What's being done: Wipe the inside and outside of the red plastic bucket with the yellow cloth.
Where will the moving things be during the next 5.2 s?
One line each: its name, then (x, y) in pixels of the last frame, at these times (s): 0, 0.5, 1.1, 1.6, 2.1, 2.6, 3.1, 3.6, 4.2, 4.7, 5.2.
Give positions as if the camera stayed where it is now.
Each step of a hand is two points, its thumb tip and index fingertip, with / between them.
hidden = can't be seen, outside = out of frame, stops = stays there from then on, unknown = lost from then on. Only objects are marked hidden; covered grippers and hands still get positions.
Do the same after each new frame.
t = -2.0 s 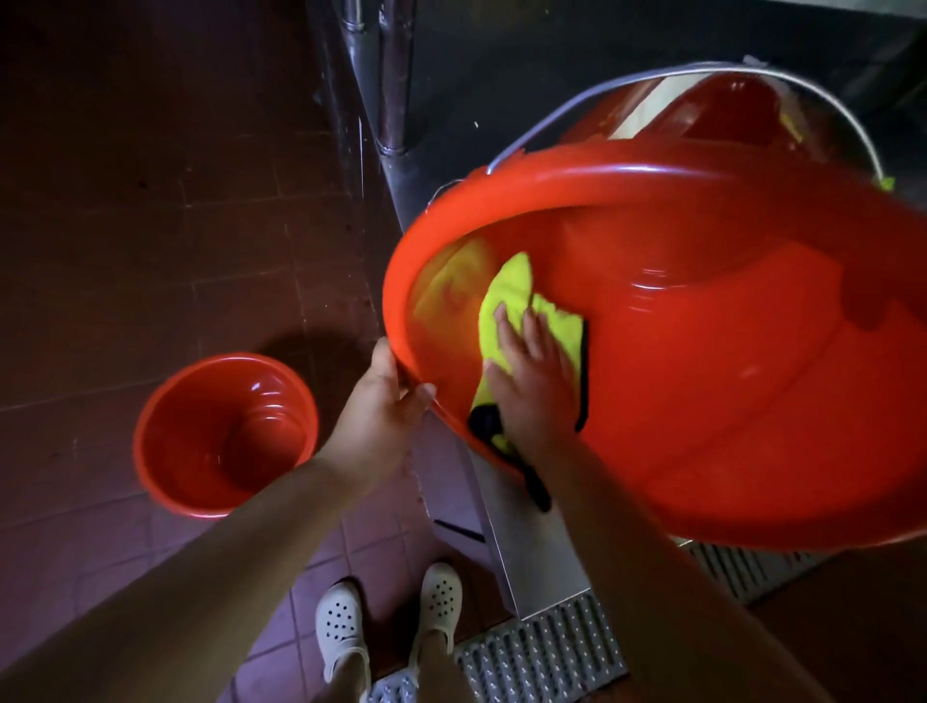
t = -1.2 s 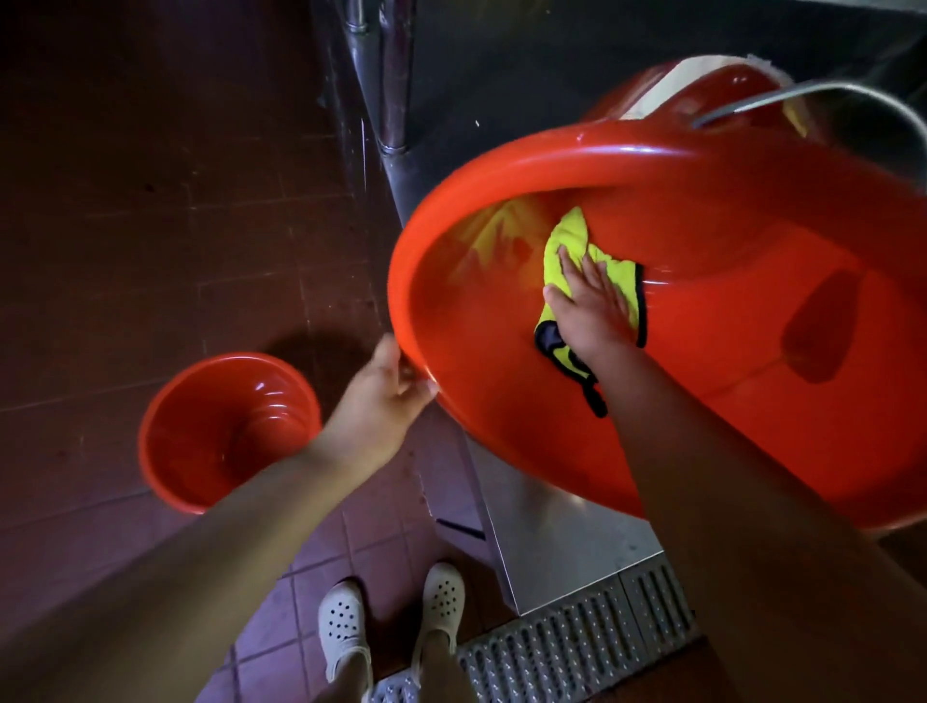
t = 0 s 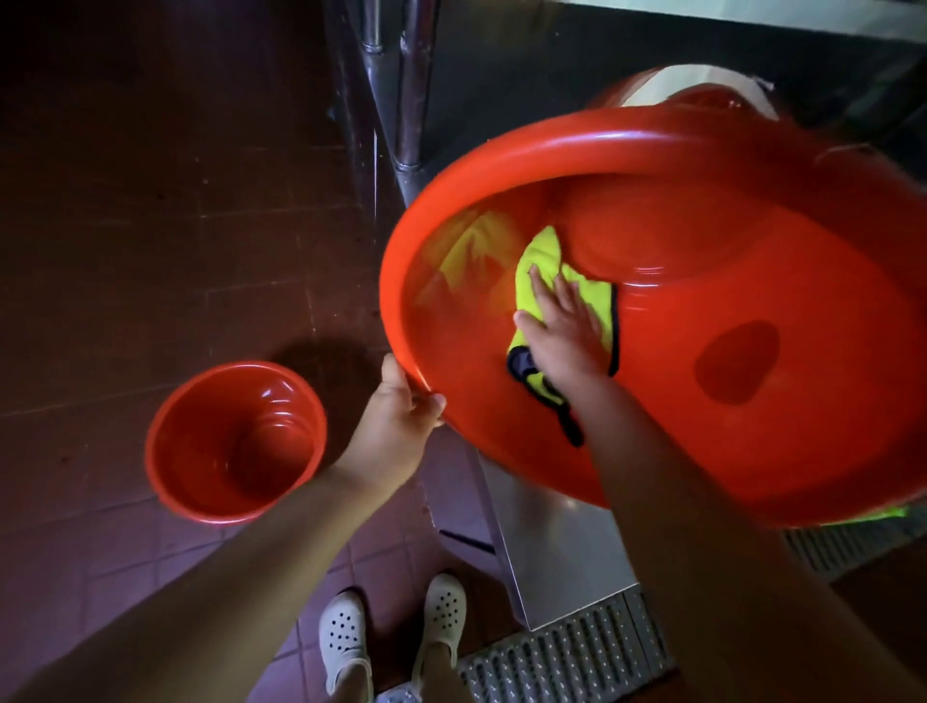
large red plastic bucket with wire handle: (669, 302) (676, 313) (687, 345) (690, 344) (684, 338) (682, 350) (689, 363) (696, 368) (754, 348) (756, 336) (767, 344)
yellow cloth with black trim: (562, 319) (562, 331) (542, 348) (579, 335) (559, 342) (583, 343) (570, 349) (564, 368) (568, 349) (639, 418) (705, 293)
left hand: (440, 393)/(439, 362) (425, 347)/(417, 322) (450, 394)/(450, 361) (434, 356)/(427, 345) (437, 387)/(444, 366) (423, 336)/(417, 337) (430, 395)/(422, 384) (424, 337)/(417, 318) (460, 301)/(442, 330) (391, 259)/(400, 285) (515, 186)/(496, 152)
right hand: (515, 313)/(533, 268) (526, 330)/(532, 284) (499, 345)/(523, 299) (545, 336)/(551, 289) (514, 337)/(534, 295) (549, 343)/(554, 297) (528, 343)/(551, 299) (535, 373)/(531, 321) (532, 341)/(548, 292) (601, 434)/(561, 377) (692, 297)/(625, 253)

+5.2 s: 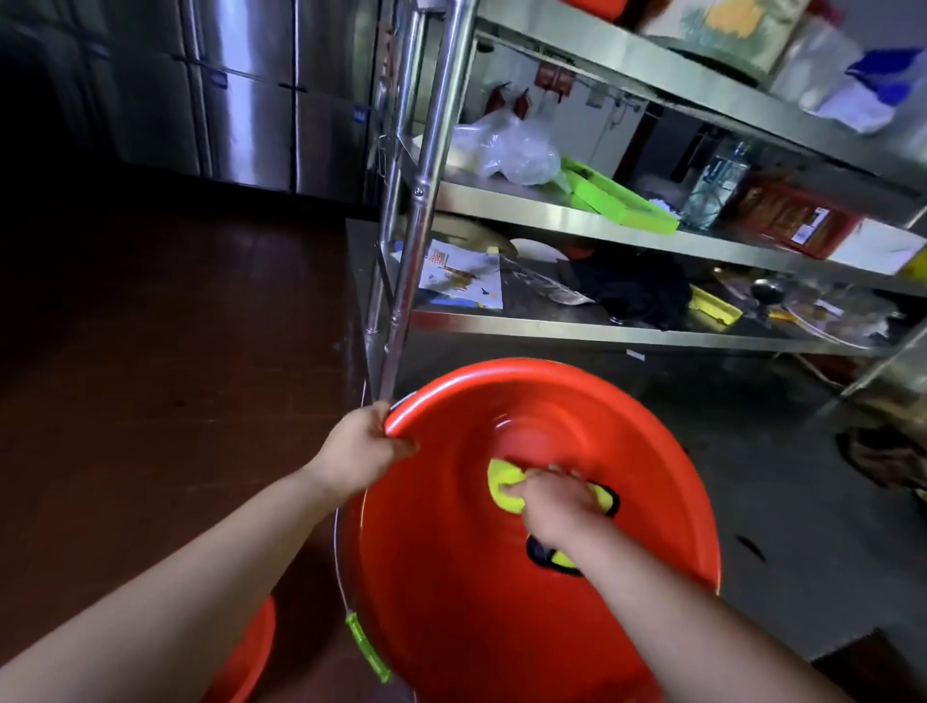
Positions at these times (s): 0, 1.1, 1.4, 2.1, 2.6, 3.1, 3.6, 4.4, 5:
large red plastic bucket with wire handle: (536, 533) (538, 470) (546, 473) (544, 458) (522, 453) (540, 462) (523, 462) (527, 478) (544, 454)
yellow cloth with black trim: (542, 504) (551, 444) (528, 491) (512, 459) (494, 484) (556, 442) (525, 454) (531, 484) (504, 445)
left hand: (413, 449)/(404, 436) (393, 443)/(395, 427) (395, 447)/(397, 430) (393, 458)/(390, 441) (419, 384)/(415, 381) (404, 424)/(398, 424) (385, 433)/(385, 425) (382, 443)/(383, 435) (395, 438)/(396, 427)
right hand: (533, 507)/(496, 477) (528, 479)/(521, 457) (508, 528)/(495, 515) (489, 470)/(468, 452) (473, 502)/(457, 503) (533, 455)/(537, 422) (512, 479)/(504, 445) (515, 510)/(517, 483) (474, 448)/(461, 445)

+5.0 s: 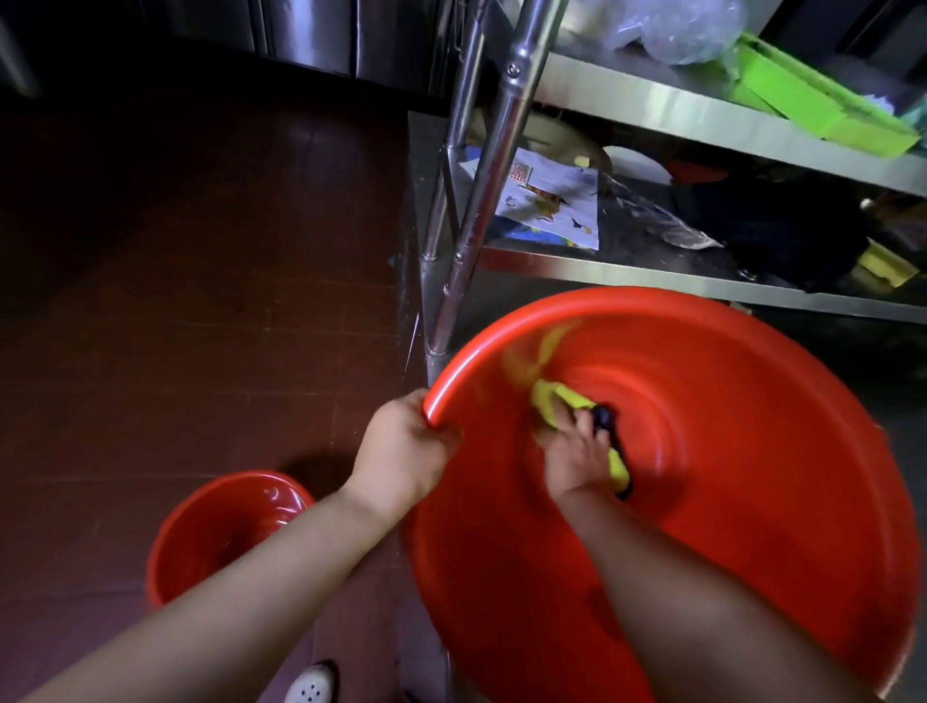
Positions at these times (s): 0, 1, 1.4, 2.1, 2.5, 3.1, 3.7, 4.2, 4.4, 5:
large red plastic bucket with wire handle: (659, 493) (660, 499) (668, 500) (662, 508) (658, 512) (630, 503) (599, 465) (646, 513) (634, 510) (603, 479)
yellow cloth with black trim: (582, 432) (643, 296) (619, 321) (711, 315) (654, 316) (732, 318) (758, 340) (709, 309) (680, 306) (749, 329)
left hand: (453, 431)/(456, 422) (496, 407)/(502, 399) (509, 407)/(512, 403) (555, 363)/(537, 335) (580, 360)/(582, 343) (542, 372)/(519, 344) (526, 311)/(512, 297) (615, 332)/(617, 289) (620, 341)/(617, 314) (553, 312)/(542, 258)
right hand: (545, 431)/(527, 421) (592, 330)/(577, 254) (589, 376)/(588, 305) (689, 356)/(712, 279) (622, 359)/(628, 258) (697, 367)/(742, 275) (727, 364)/(800, 301) (692, 345)/(705, 261) (651, 350)/(667, 270) (734, 343)/(769, 255)

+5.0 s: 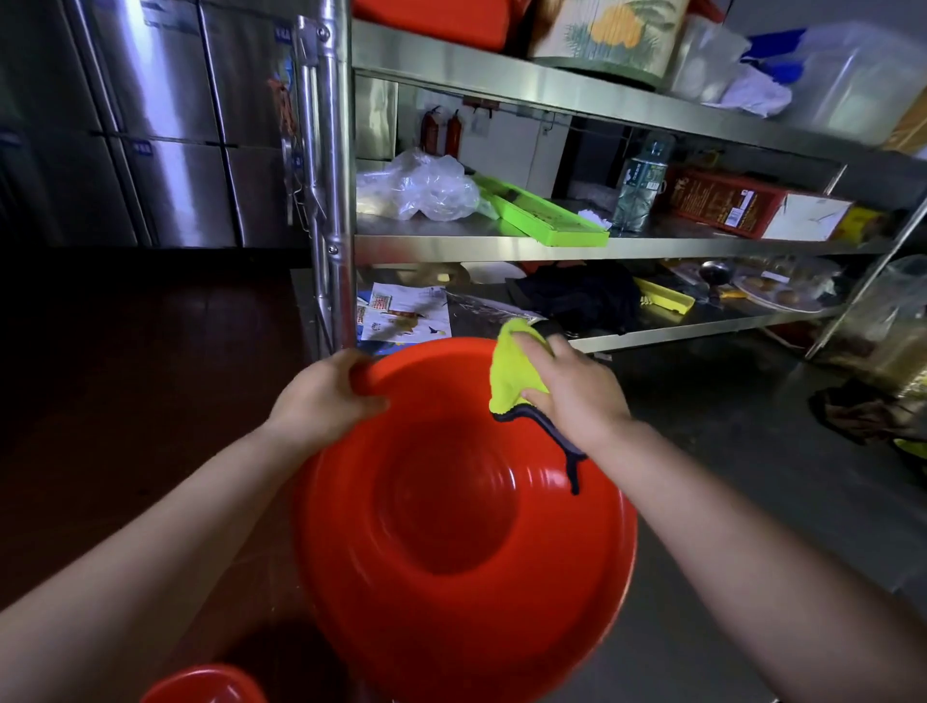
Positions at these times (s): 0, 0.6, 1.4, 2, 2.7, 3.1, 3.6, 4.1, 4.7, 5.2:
large red plastic bucket with wire handle: (463, 519) (476, 528) (463, 514) (498, 518) (484, 523) (458, 481) (468, 465) (529, 491) (529, 520) (556, 589)
yellow cloth with black trim: (526, 377) (490, 357) (570, 392) (555, 377) (527, 370) (580, 428) (619, 507) (717, 490) (720, 551) (741, 583)
left hand: (388, 404)/(374, 368) (408, 407)/(412, 388) (380, 415)/(378, 400) (390, 435)/(391, 430) (415, 408)/(420, 394) (373, 402)/(371, 385) (387, 419)/(379, 416) (451, 480)/(439, 490) (492, 624)/(473, 539) (571, 581)/(515, 510)
right hand: (522, 389)/(517, 328) (512, 376)/(479, 335) (583, 435)/(569, 365) (552, 404)/(564, 349) (526, 391)/(522, 336) (582, 442)/(600, 381) (628, 519)/(635, 458) (729, 490)/(744, 440) (724, 557)/(724, 507) (743, 591)/(751, 529)

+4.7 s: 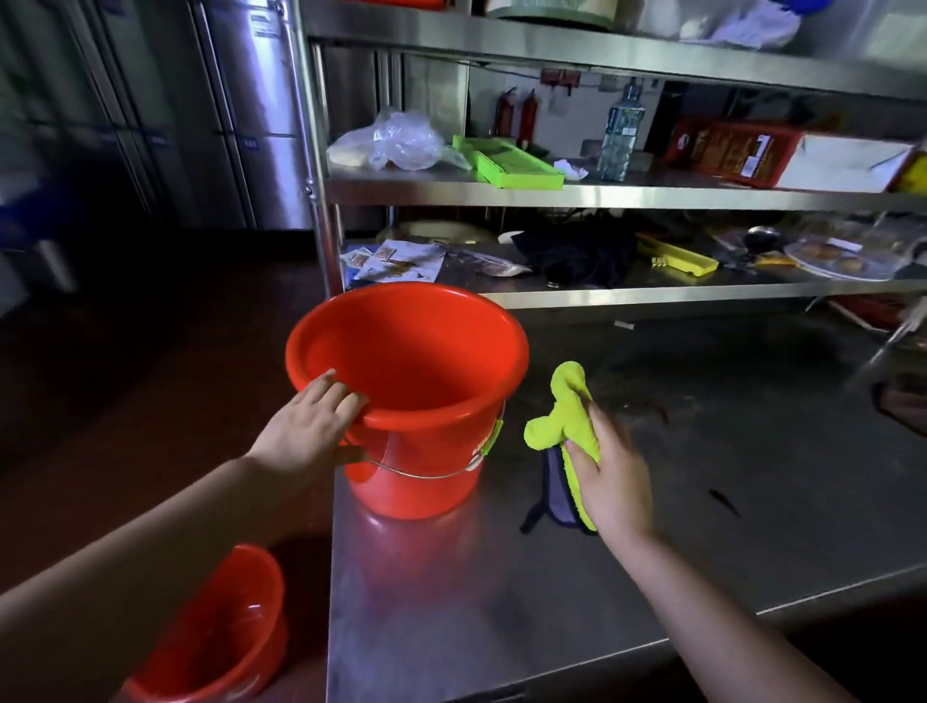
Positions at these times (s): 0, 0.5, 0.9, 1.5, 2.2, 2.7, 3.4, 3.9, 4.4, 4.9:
large red plastic bucket with wire handle: (410, 399) (382, 425) (383, 503) (403, 519) (406, 526) (425, 528) (418, 527) (422, 529) (419, 510) (413, 515)
yellow cloth with black trim: (566, 438) (558, 453) (439, 422) (424, 418) (461, 419) (453, 379) (431, 460) (428, 452) (414, 563) (433, 413)
left hand: (363, 469)/(356, 403) (385, 414)/(366, 367) (373, 311)/(379, 318) (387, 360)/(403, 361) (398, 363)/(417, 361) (401, 370)/(422, 369) (389, 364)/(408, 368) (404, 360)/(413, 368) (394, 357)/(406, 369) (384, 358)/(392, 374)
right hand: (568, 442)/(577, 401) (559, 460)/(575, 408) (447, 441)/(430, 366) (385, 407)/(399, 370) (390, 433)/(443, 399) (487, 324)/(508, 336) (395, 460)/(390, 428) (361, 480)/(372, 419) (349, 608)/(351, 553) (382, 407)/(395, 383)

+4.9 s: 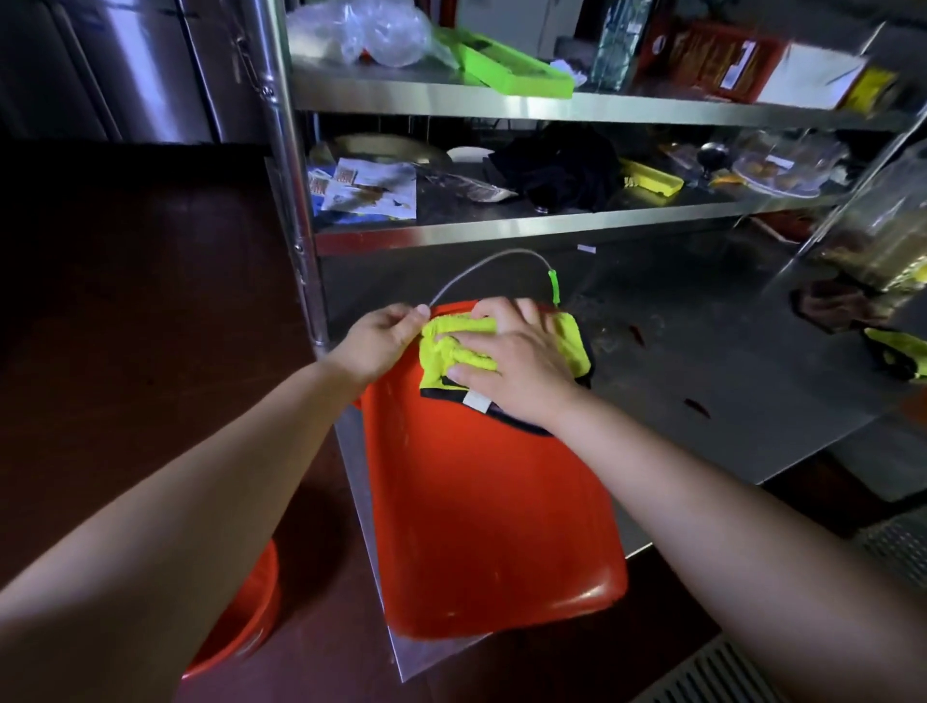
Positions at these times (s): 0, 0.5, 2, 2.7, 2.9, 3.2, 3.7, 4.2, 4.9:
large red plastic bucket with wire handle: (485, 471) (496, 459) (456, 458) (447, 451) (436, 448) (453, 460) (462, 458) (420, 477) (447, 456)
yellow cloth with black trim: (501, 365) (511, 538) (475, 505) (465, 409) (475, 498) (464, 388) (519, 340) (434, 379) (496, 323)
left hand: (428, 307)/(433, 324) (420, 322)/(463, 292) (432, 299)/(449, 299) (380, 296)/(391, 309) (372, 296)/(385, 315) (377, 298)/(387, 325) (347, 320)/(351, 348) (383, 287)/(394, 309) (379, 306)/(393, 328)
right hand: (447, 364)/(446, 335) (455, 621)/(433, 527) (432, 554)/(418, 499) (419, 444)/(415, 404) (436, 549)/(418, 490) (402, 408)/(401, 373) (505, 328)/(508, 323) (369, 410)/(377, 348) (479, 311)/(490, 332)

